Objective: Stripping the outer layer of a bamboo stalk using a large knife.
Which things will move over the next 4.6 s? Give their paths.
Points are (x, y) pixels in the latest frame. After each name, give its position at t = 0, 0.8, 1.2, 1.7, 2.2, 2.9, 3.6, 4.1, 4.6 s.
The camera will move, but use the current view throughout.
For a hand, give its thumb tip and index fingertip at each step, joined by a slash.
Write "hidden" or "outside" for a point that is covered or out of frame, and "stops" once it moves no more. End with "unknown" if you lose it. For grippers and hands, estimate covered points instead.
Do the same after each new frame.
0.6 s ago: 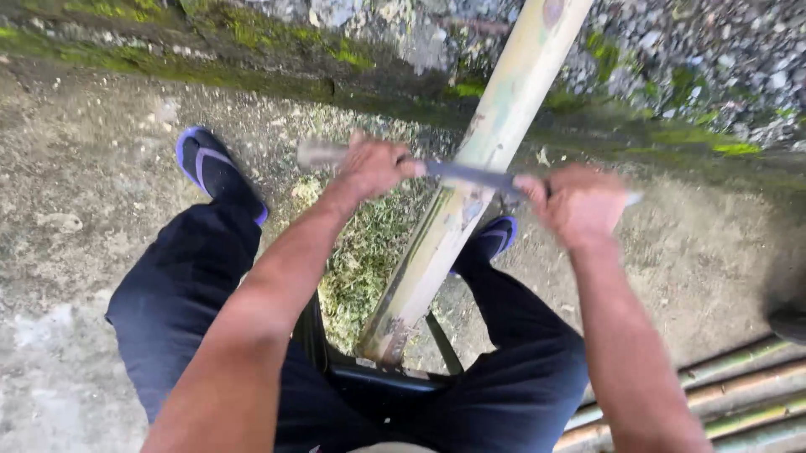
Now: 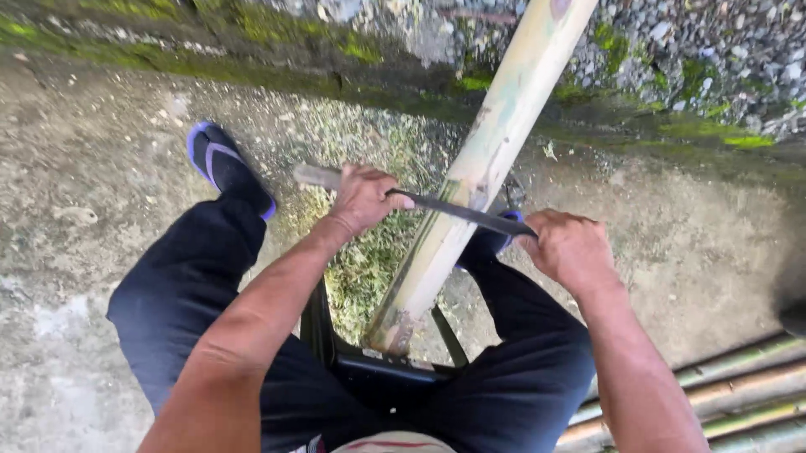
large knife with wooden handle: (451, 209) (440, 203) (439, 212) (437, 222) (451, 178) (450, 193) (487, 164) (390, 171) (379, 203)
left hand: (414, 208)/(398, 205) (385, 182)/(390, 180) (396, 182)/(394, 178) (387, 192)/(394, 187) (405, 167)/(403, 162) (402, 168)/(402, 165) (420, 212)/(409, 207) (382, 249)/(365, 254) (385, 255)/(374, 262)
right hand: (517, 239)/(529, 226) (493, 245)/(511, 227) (490, 249)/(510, 231) (486, 251)/(509, 233) (519, 233)/(531, 216) (526, 237)/(541, 224) (590, 245)/(667, 194) (417, 293)/(429, 297) (441, 267)/(440, 270)

